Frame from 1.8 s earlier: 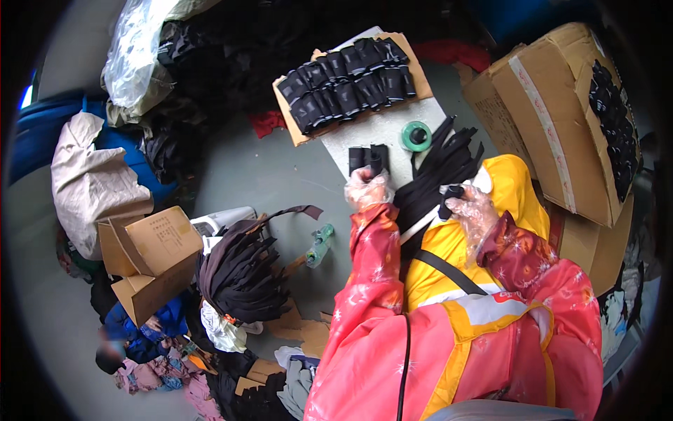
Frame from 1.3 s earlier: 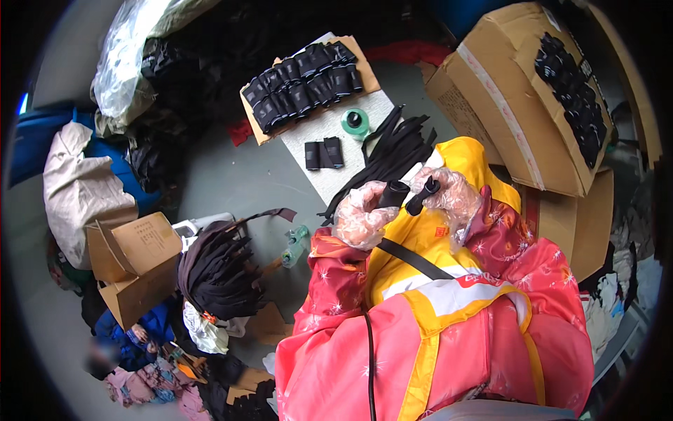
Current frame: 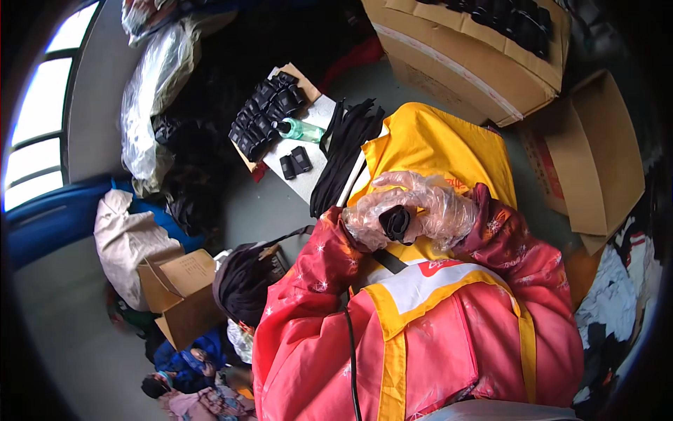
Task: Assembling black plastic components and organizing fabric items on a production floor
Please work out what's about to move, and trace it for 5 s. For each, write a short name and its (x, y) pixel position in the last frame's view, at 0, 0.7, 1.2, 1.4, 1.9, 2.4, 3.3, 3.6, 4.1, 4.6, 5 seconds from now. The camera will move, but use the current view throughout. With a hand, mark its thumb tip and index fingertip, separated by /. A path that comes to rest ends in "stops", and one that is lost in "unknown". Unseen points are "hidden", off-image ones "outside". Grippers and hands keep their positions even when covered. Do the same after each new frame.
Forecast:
bundle of black fabric rolls: (396, 222) (377, 181) (369, 181) (373, 184) (370, 186) (369, 188) (369, 190) (383, 182) (397, 180) (395, 186) (395, 187)
black fabric roll: (390, 223) (370, 193) hidden hidden hidden hidden hidden hidden hidden hidden hidden
black fabric roll: (288, 167) (288, 167) (288, 167) (288, 167) (291, 170) (292, 171) (301, 169) (292, 174) (378, 200) hidden hidden
black fabric roll: (302, 160) (302, 160) (302, 160) (302, 160) (302, 160) (302, 160) (303, 164) (295, 171) (388, 204) hidden hidden
left hand: (411, 231)/(420, 205) (372, 208)/(367, 193) (295, 180)/(290, 181) (298, 175)/(288, 175) (300, 173)/(291, 168) (300, 175)/(298, 179) (317, 170)/(301, 169) (310, 183)/(302, 172) (379, 229)/(381, 184) (385, 212)/(382, 179) (394, 209)/(377, 163)
right hand: (406, 241)/(380, 212) (374, 198)/(368, 180) (370, 186)/(364, 174) (373, 189)/(366, 177) (370, 185)/(368, 178) (369, 190)/(367, 180) (368, 192)/(364, 185) (387, 180)/(379, 183) (399, 188)/(390, 171) (404, 205)/(391, 170) (394, 198)/(403, 168)

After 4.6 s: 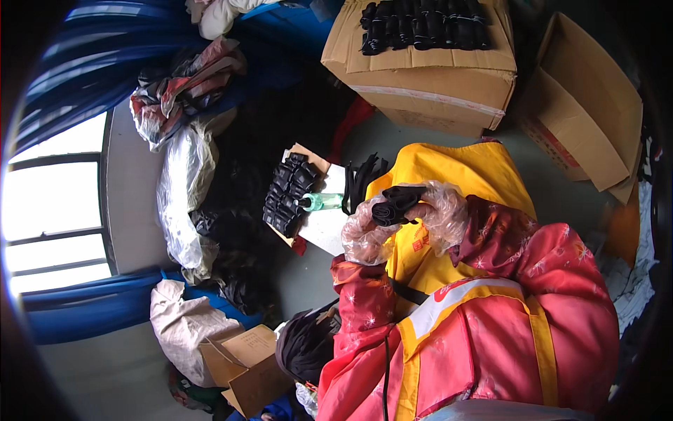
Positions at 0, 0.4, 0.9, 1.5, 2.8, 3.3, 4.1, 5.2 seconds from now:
bundle of black fabric rolls: (397, 205) (401, 208) (377, 183) (322, 180) (316, 181) (314, 193) (318, 197) (324, 197)
left hand: (398, 228)/(387, 204) (406, 225)/(382, 195) (339, 229)/(328, 223) (320, 197)/(310, 193) (324, 196)/(319, 190) (316, 200)/(319, 189) (324, 202)/(317, 194) (328, 204)/(322, 196)
right hand: (405, 216)/(390, 195) (404, 218)/(399, 191) (379, 202)/(380, 180) (337, 182)/(324, 168) (327, 177)/(308, 174) (322, 180)/(303, 181) (323, 185)/(312, 185) (332, 183)/(310, 187)

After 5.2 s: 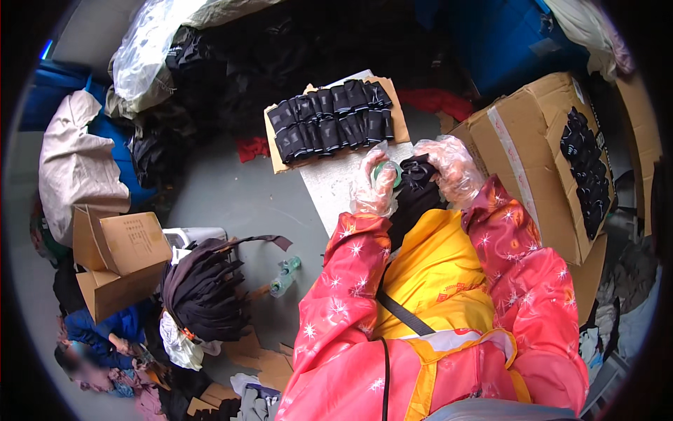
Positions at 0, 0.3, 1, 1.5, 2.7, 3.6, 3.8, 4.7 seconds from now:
bundle of black fabric rolls: (417, 172) (408, 175) (436, 143) (422, 157) (410, 156) (413, 153) (408, 154) (408, 151)
right hand: (435, 169)/(418, 153) (421, 168)/(407, 159) (428, 154)/(428, 145) (434, 151)/(410, 157) (416, 152)/(389, 161) (421, 162)/(403, 151) (416, 161)/(400, 153) (422, 158)/(401, 152)

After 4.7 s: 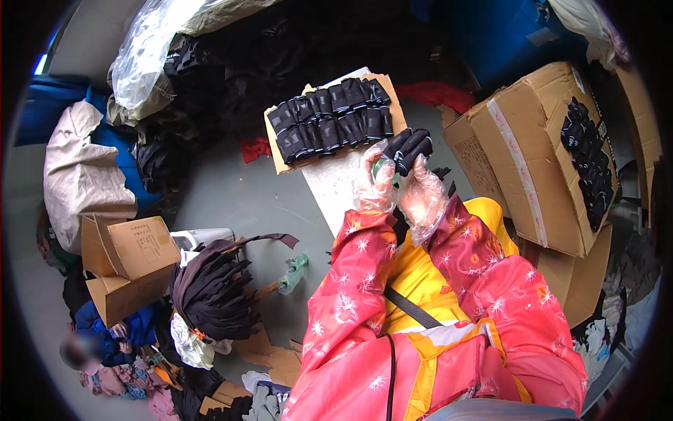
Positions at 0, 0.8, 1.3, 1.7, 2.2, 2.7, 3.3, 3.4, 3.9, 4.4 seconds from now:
bundle of black fabric rolls: (408, 149) (408, 153) (414, 159) (412, 158) (439, 180) (444, 207) (440, 216) (447, 214) (450, 221) (454, 212)
left hand: (387, 162)/(380, 152) (386, 158)/(377, 147) (388, 166)/(380, 152) (384, 161)/(376, 150) (379, 173)/(369, 166) (424, 224)/(418, 195) (412, 222)/(403, 197) (408, 218)/(394, 191) (445, 236)/(436, 201) (451, 235)/(444, 203)
right hand: (423, 157)/(401, 150) (419, 162)/(389, 157) (430, 162)/(399, 157) (422, 161)/(397, 160) (457, 186)/(439, 182) (463, 213)/(442, 201) (460, 229)/(438, 208) (452, 222)/(435, 202) (463, 219)/(437, 210) (459, 218)/(443, 206)

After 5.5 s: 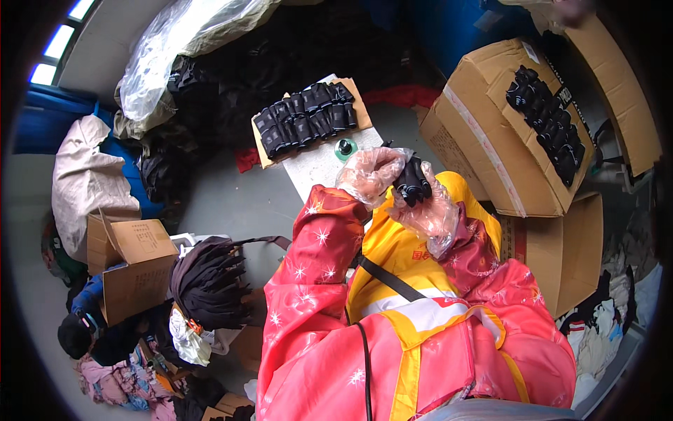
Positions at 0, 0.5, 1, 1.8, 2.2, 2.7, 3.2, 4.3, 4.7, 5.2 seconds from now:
bundle of black fabric rolls: (411, 181) (409, 181) (405, 180) (404, 186) (398, 188) (397, 182) (395, 181) (396, 180) (399, 181) (406, 186)
left hand: (397, 168)/(402, 161) (386, 188)/(395, 175) (376, 187)/(393, 181) (379, 195)/(393, 185) (378, 194)/(389, 185) (378, 186)/(386, 169) (379, 185)/(383, 170) (380, 187)/(390, 168) (390, 184)/(397, 157) (389, 189)/(403, 175)
right hand: (428, 165)/(405, 168) (425, 164)/(401, 169) (422, 164)/(396, 171) (414, 165)/(396, 178) (408, 169)/(393, 179) (407, 163)/(392, 167) (410, 165)/(395, 166) (403, 168)/(380, 175) (410, 165)/(392, 166) (422, 166)/(400, 173)

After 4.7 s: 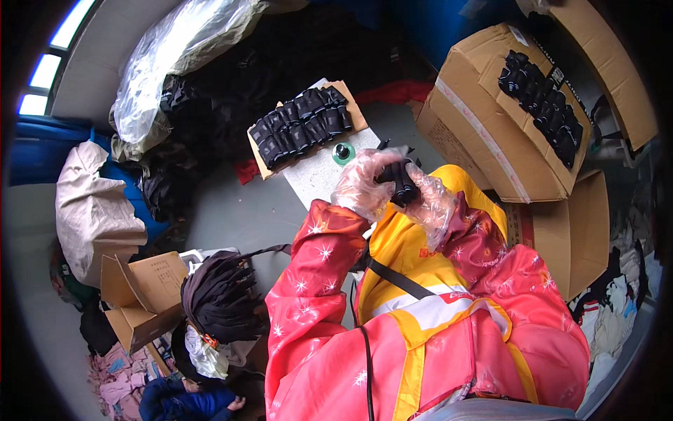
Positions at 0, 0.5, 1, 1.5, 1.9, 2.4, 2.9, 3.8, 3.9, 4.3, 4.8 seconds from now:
bundle of black fabric rolls: (401, 182) (408, 187) (407, 198) (392, 166) (369, 150) (368, 153) (357, 138) (367, 140) (366, 140) (367, 137) (352, 128)
left hand: (392, 187)/(397, 158) (391, 192)/(404, 177) (391, 190)/(402, 179) (323, 144)/(320, 138) (343, 154)/(338, 147) (343, 154)/(341, 140) (347, 152)/(342, 141) (345, 152)/(341, 139) (345, 152)/(341, 139) (342, 150)/(335, 136) (351, 151)/(343, 135)
right hand: (411, 165)/(393, 167) (423, 165)/(401, 175) (409, 171)/(394, 180) (400, 148)/(388, 155) (376, 138)/(372, 147) (372, 145)/(367, 155) (360, 127)/(356, 143) (379, 132)/(364, 145) (379, 133)/(363, 143) (373, 128)/(361, 143) (361, 124)/(351, 134)

